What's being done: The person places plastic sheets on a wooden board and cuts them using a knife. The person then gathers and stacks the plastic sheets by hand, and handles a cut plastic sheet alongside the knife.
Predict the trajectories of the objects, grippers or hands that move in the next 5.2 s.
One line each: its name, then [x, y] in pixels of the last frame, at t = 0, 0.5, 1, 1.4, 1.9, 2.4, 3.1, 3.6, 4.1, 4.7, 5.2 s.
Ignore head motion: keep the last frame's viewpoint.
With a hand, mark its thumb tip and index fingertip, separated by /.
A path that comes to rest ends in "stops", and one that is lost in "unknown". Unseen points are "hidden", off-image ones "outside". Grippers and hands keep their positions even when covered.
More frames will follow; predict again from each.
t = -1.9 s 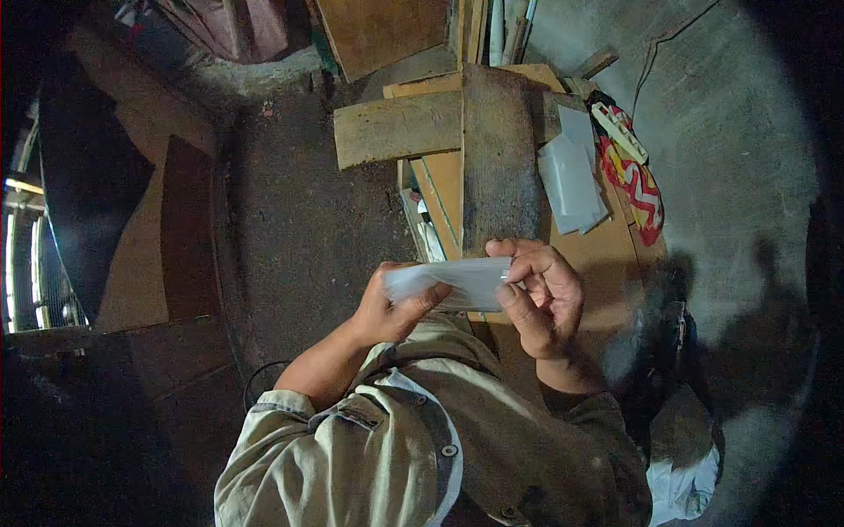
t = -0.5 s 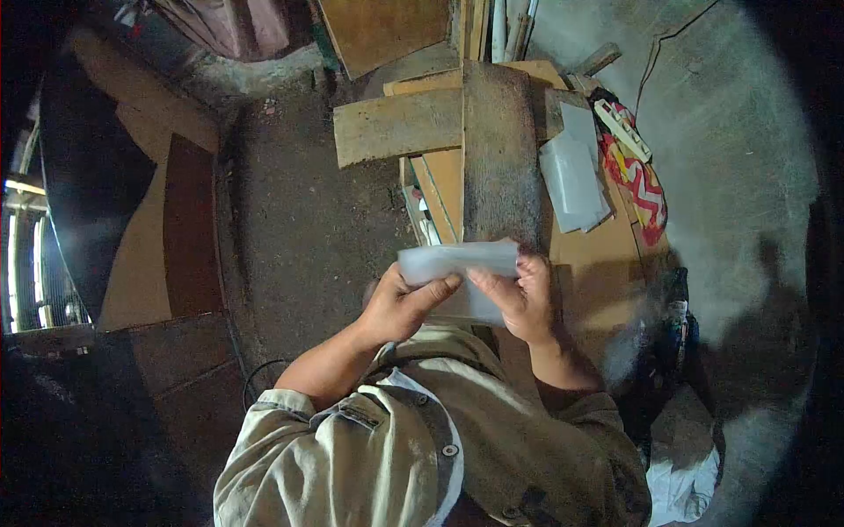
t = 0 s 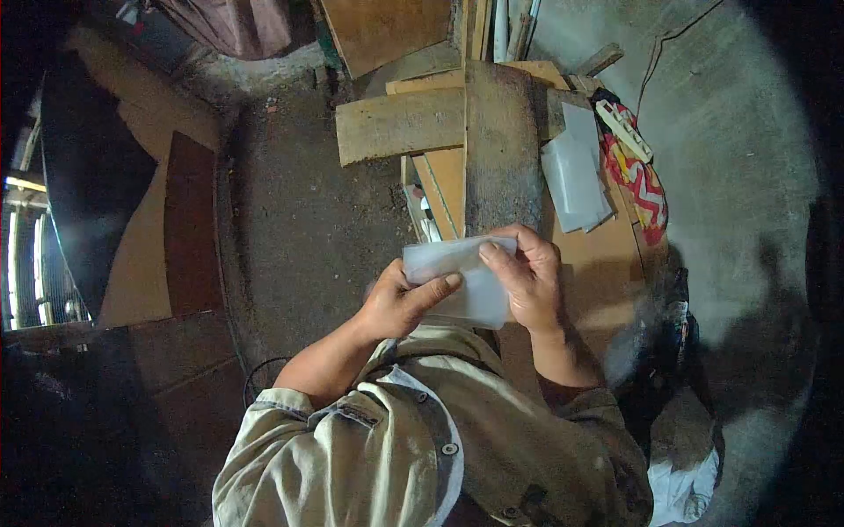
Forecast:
stack of translucent plastic sheets: [462, 279] [454, 276] [432, 277] [415, 287] [421, 302] [407, 302] [402, 302] [415, 289] [441, 276] [496, 256] [513, 234]
left hand: [453, 278]/[455, 275] [446, 274]/[451, 265] [426, 284]/[434, 275] [416, 295]/[438, 290] [411, 300]/[437, 278] [417, 315]/[435, 293] [406, 301]/[427, 284] [410, 283]/[429, 270] [434, 277]/[441, 269] [490, 251]/[494, 255] [509, 225]/[511, 231]
right hand: [486, 248]/[483, 245] [491, 255]/[488, 248] [478, 307]/[486, 282] [455, 324]/[454, 291] [442, 307]/[441, 265] [407, 331]/[406, 300] [388, 343]/[389, 297] [416, 314]/[418, 282] [473, 248]/[485, 217] [530, 226]/[526, 227] [542, 205]/[547, 210]

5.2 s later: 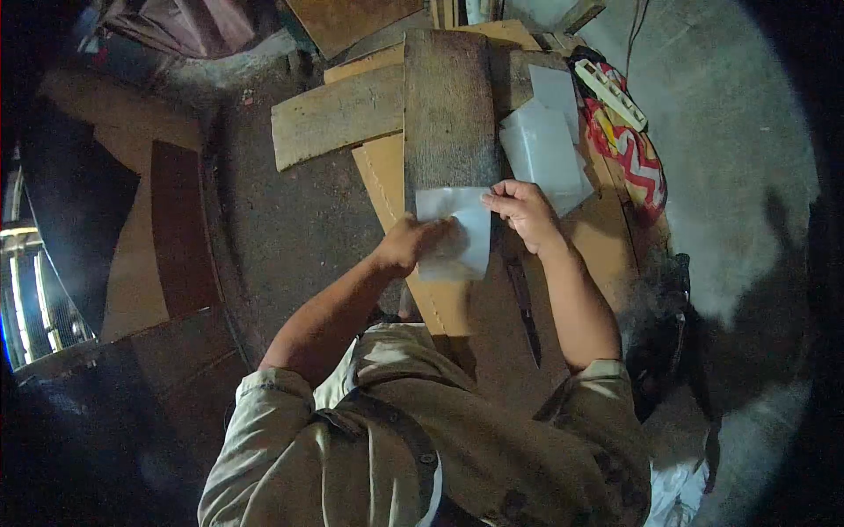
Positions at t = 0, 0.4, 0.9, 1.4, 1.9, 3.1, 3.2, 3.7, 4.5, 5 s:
stack of translucent plastic sheets: [454, 232] [458, 199] [451, 197] stops
knife with wooden handle: [522, 306] [522, 306] [522, 306] [522, 306] [522, 306] [483, 143] [472, 132] [466, 129] [453, 133] [482, 140]
left hand: [446, 224]/[454, 228] [439, 188]/[418, 171] [471, 210]/[469, 177] [472, 206]/[471, 171] stops
right hand: [485, 198]/[492, 202] [484, 160]/[488, 164] [475, 158]/[482, 162] [474, 156]/[483, 160] [501, 193]/[508, 181] [563, 166]/[525, 152] [536, 144]/[505, 136] [521, 148]/[485, 137] [521, 152]/[482, 142] [543, 172]/[504, 154]

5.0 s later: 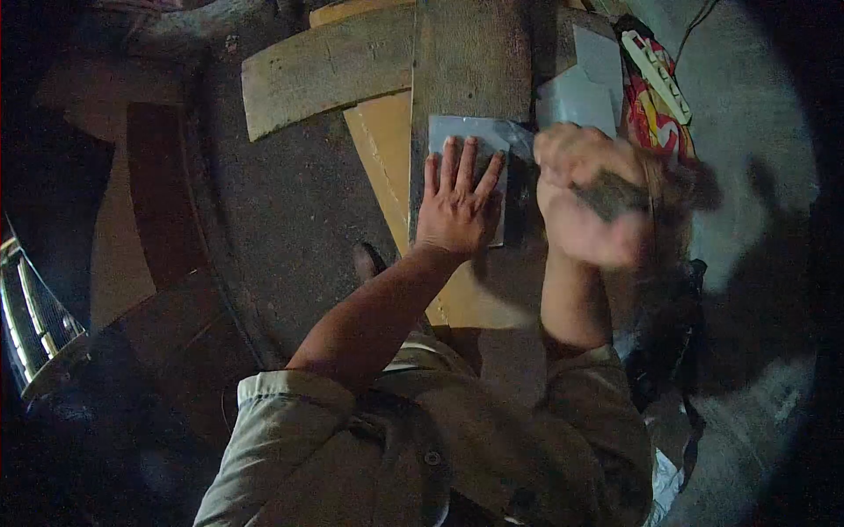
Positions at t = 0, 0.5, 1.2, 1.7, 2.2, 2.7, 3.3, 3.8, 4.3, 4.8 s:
knife with wooden handle: [554, 159] [574, 153] [500, 169] [544, 160] [568, 166] [491, 189] [537, 186] [571, 192] [550, 196] [468, 198]
left hand: [493, 198]/[499, 151] [489, 203]/[501, 159] [492, 205]/[494, 162] [490, 200]/[497, 160] [489, 204]/[500, 162] [490, 210]/[494, 182] [487, 208]/[493, 178] [488, 207]/[495, 177] [483, 236]/[497, 205] [483, 235]/[489, 202]
right hand: [634, 235]/[575, 177] [654, 188]/[597, 146] [604, 215]/[533, 168] [639, 207]/[577, 161] [645, 205]/[595, 164] [633, 296]/[547, 211] [638, 254]/[572, 191] [661, 256]/[607, 203] [624, 244]/[574, 186] [583, 237]/[515, 190]

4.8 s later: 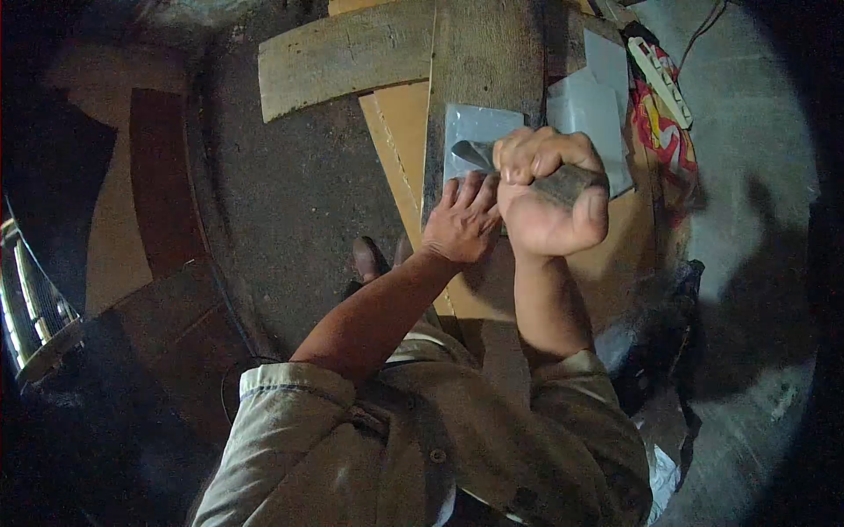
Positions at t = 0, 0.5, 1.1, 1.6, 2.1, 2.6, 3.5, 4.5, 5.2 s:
knife with wooden handle: [510, 163] [549, 177] [579, 175] [577, 179] [505, 169] [542, 184] [566, 192] [541, 210] [573, 205]
left hand: [494, 224]/[501, 192] [493, 225]/[507, 196] [494, 222]/[506, 193] [482, 229]/[498, 202] [489, 227]/[499, 198] [484, 227]/[499, 199] [485, 234]/[498, 209] stops
right hand: [608, 210]/[542, 167] [636, 235]/[578, 184] [654, 212]/[602, 176] [657, 235]/[605, 182] [598, 203]/[531, 164] [626, 235]/[571, 196] [631, 242]/[585, 196] [621, 261]/[560, 215] [639, 245]/[593, 209]

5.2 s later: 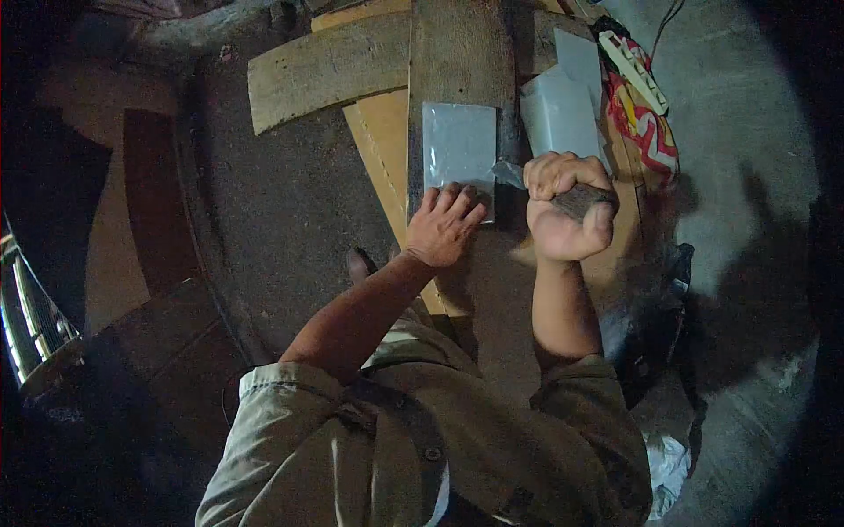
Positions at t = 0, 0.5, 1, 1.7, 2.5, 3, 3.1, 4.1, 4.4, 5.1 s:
knife with wooden handle: [539, 183] [526, 202] [471, 205] [522, 210] [525, 215] [470, 217] [488, 232] [533, 221] [529, 230] [487, 242]
left hand: [468, 228]/[480, 203] [457, 262]/[470, 217] [460, 266]/[469, 218] [454, 264]/[470, 217] [452, 267]/[463, 225] [457, 267]/[465, 225] unknown
right hand: [607, 212]/[561, 186] [603, 249]/[551, 206] [556, 232]/[502, 202] [598, 247]/[545, 214] [602, 256]/[551, 216] [568, 246]/[507, 220] [568, 284]/[510, 235] [599, 245]/[554, 217] [602, 276]/[556, 234] [579, 301]/[521, 256]

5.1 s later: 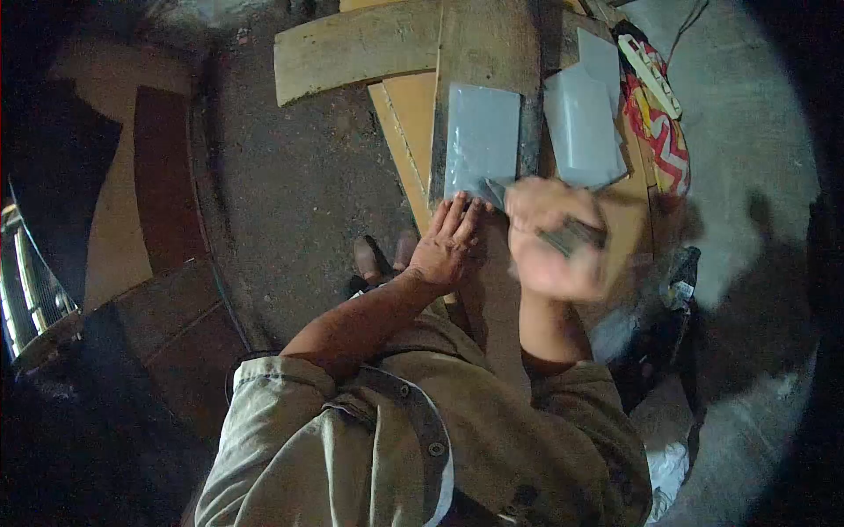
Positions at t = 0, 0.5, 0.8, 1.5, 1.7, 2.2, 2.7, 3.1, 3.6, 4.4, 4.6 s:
knife with wooden handle: [525, 208] [560, 211] [562, 207] [535, 236] [524, 231] [515, 218] [540, 216] [570, 225] [533, 222] [573, 217] [572, 209]
left hand: [472, 248]/[480, 212] [476, 255]/[485, 218] [481, 254]/[488, 214] [450, 170]/[472, 131] [454, 168]/[469, 128] unknown
right hand: [612, 269]/[557, 225] [636, 265]/[586, 224] [634, 250]/[589, 217] [615, 289]/[566, 247] [603, 288]/[552, 243] [606, 271]/[548, 235] [612, 257]/[563, 223] [640, 284]/[594, 241] [621, 292]/[560, 240] [639, 259]/[592, 225] [640, 241]/[598, 214]

